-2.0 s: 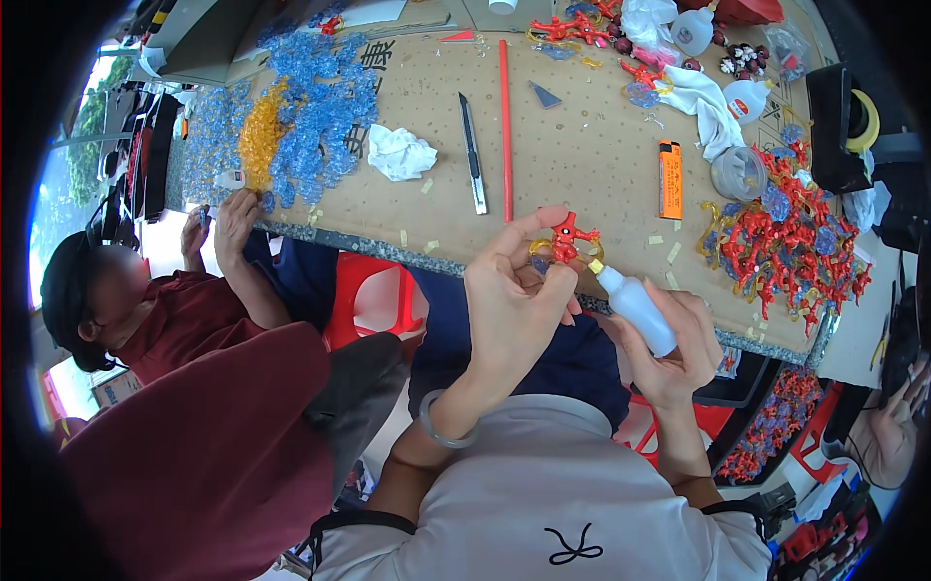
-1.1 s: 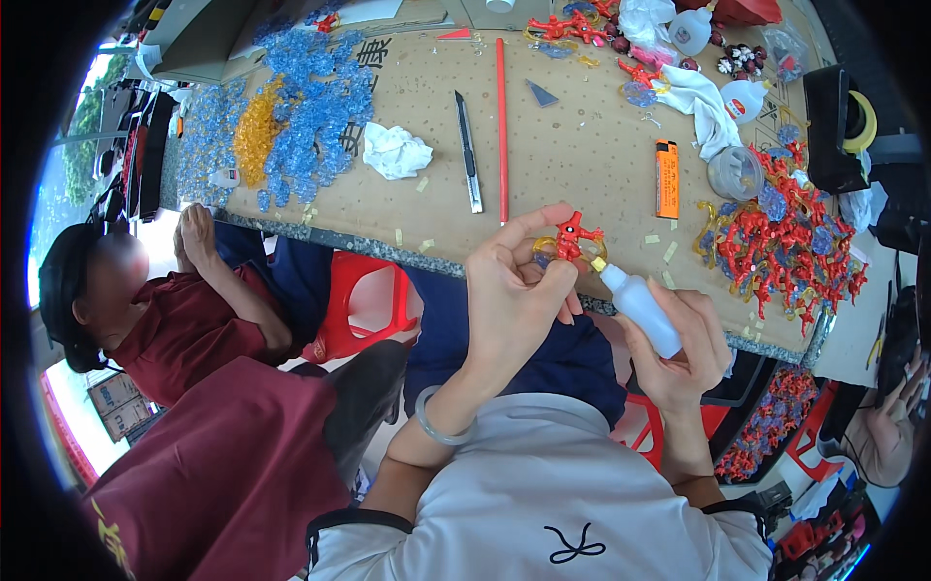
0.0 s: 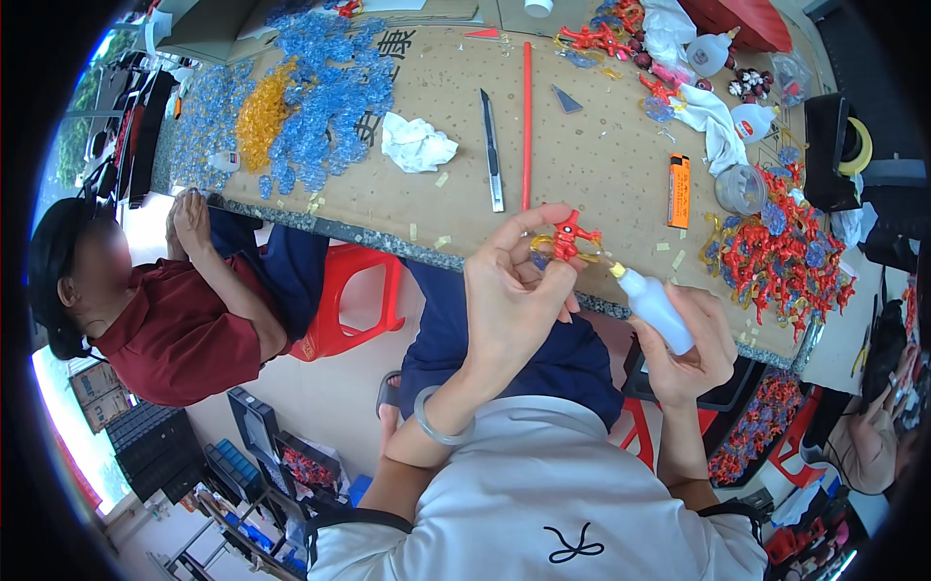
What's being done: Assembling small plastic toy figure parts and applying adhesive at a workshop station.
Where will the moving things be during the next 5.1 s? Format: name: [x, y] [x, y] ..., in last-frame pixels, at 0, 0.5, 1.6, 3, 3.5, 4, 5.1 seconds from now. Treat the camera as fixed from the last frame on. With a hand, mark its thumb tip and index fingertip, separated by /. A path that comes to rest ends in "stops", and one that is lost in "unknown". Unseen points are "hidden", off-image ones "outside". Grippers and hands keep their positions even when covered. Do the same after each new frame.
red toy figure with yellow ring and blue base: [566, 240] [475, 242] [468, 294] [457, 193] [460, 192] [456, 184] [451, 158]
white plastic glue bottle: [655, 309] [628, 199] stops
left hand: [558, 265]/[565, 214] [463, 266]/[432, 208] [455, 303]/[447, 254] [442, 207]/[438, 161] [452, 203]/[440, 156] [442, 200]/[425, 159] [443, 175]/[417, 139]
right hand: [638, 316]/[672, 281] [614, 210]/[637, 175] [477, 279]/[479, 272] [466, 181]/[465, 174] [466, 175]/[469, 170] [470, 172]/[467, 165] [465, 143]/[467, 138]

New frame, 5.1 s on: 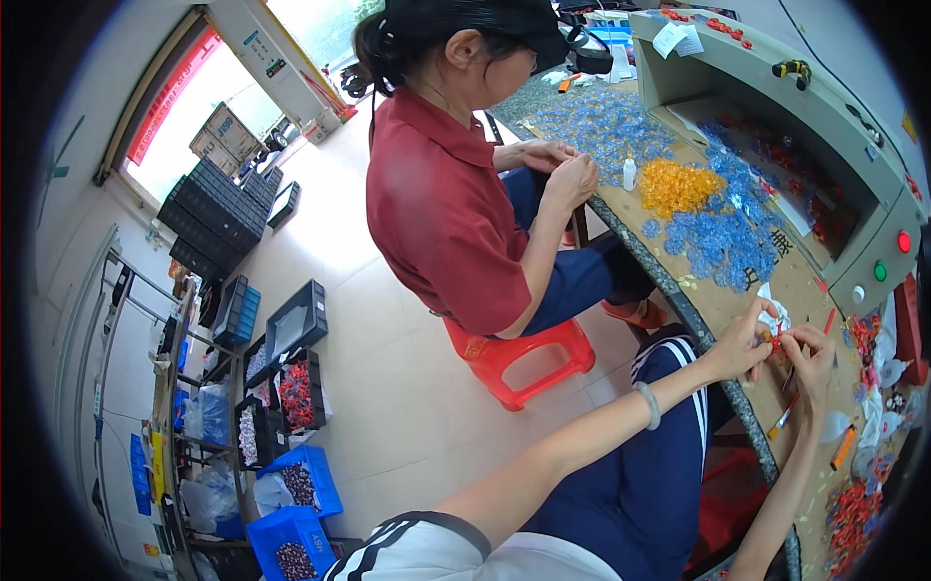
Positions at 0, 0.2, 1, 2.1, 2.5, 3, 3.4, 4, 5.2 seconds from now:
red toy figure with yellow ring and blue base: [774, 341] [777, 339] [790, 330] [779, 341] stops
left hand: [765, 347]/[771, 314] [768, 344]/[772, 316] [784, 334]/[781, 304] [774, 341]/[771, 316] [774, 340]/[772, 316] unknown

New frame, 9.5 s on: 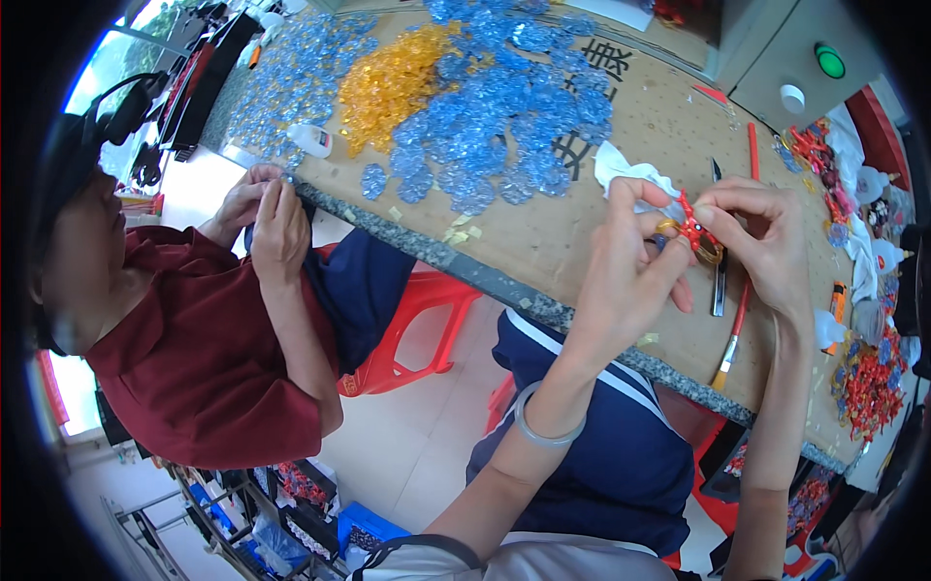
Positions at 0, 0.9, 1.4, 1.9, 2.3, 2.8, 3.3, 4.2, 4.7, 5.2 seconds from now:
right hand: [706, 216]/[699, 213] [706, 214]/[702, 216] [705, 211]/[697, 207] [702, 215]/[694, 209] [700, 214]/[694, 207] [701, 212]/[694, 206] [701, 212]/[693, 206] [702, 213]/[695, 207] [701, 205]/[689, 199] [708, 199]/[695, 193]

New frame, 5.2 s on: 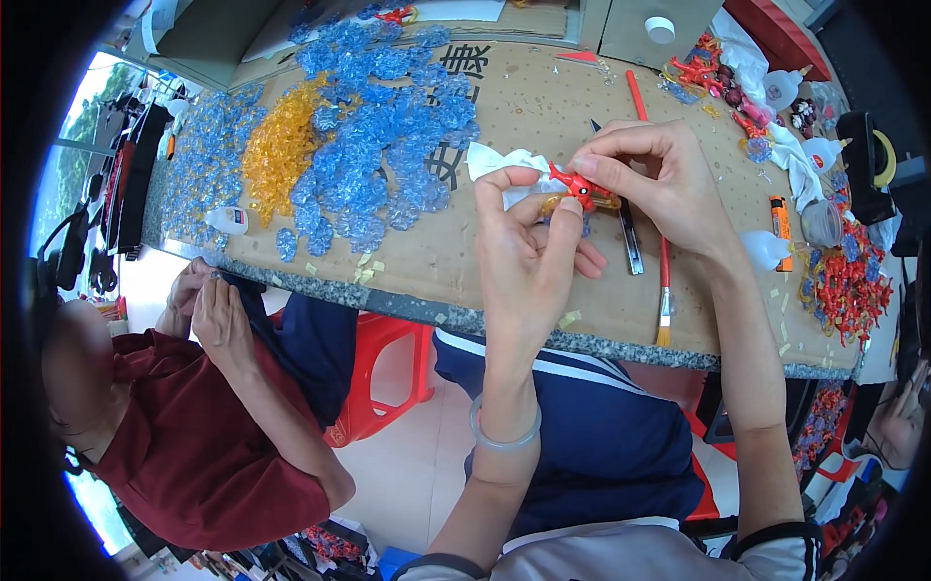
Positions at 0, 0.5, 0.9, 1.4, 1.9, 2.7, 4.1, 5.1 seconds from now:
red toy figure with yellow ring and blue base: [580, 192] [588, 185] [585, 186] [585, 177] [574, 182] [566, 182] [548, 280] [549, 281]
paintbrush with long red handle: [663, 243] [663, 243] [663, 243] [663, 243] [663, 243] [663, 243] [725, 321] [731, 269]
left hand: [568, 202]/[536, 175] [556, 191]/[542, 169] [535, 184]/[552, 171] [589, 200]/[563, 177] [567, 194]/[588, 176] [563, 204]/[567, 179] [551, 298]/[545, 293] [552, 301]/[547, 293]
right hand: [587, 162]/[576, 161] [597, 148]/[584, 149] [594, 147]/[591, 165] [594, 141]/[601, 161] [589, 145]/[590, 149] [608, 138]/[612, 145] [617, 303]/[636, 290] [611, 291]/[615, 278]

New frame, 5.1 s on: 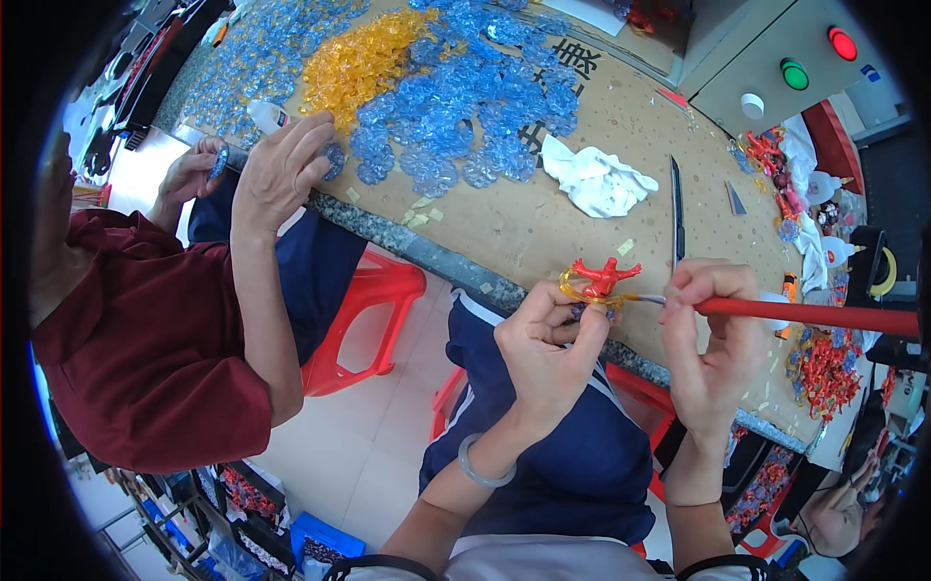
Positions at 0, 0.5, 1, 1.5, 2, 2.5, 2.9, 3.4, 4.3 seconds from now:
red toy figure with yellow ring and blue base: [599, 283] [597, 282] [596, 282] [596, 280] [591, 281] [588, 283] [586, 281] [587, 288] [611, 321]
paintbrush with long red handle: [778, 311] [776, 300] [788, 265] [699, 213] [697, 199] stops
left hand: [597, 302]/[594, 294] [597, 301]/[592, 292] [593, 300]/[594, 289] [588, 295]/[599, 279] [575, 296]/[596, 277] [573, 296]/[594, 275] [575, 294]/[597, 275] [585, 308]/[589, 287] [608, 331]/[599, 290]
right hand: [671, 305]/[685, 293] [667, 298]/[678, 286] [694, 277]/[707, 249] [712, 267]/[725, 234] [634, 277]/[632, 269] [630, 272]/[625, 269] [628, 274]/[623, 268] [625, 282]/[620, 260] [622, 291]/[620, 292]

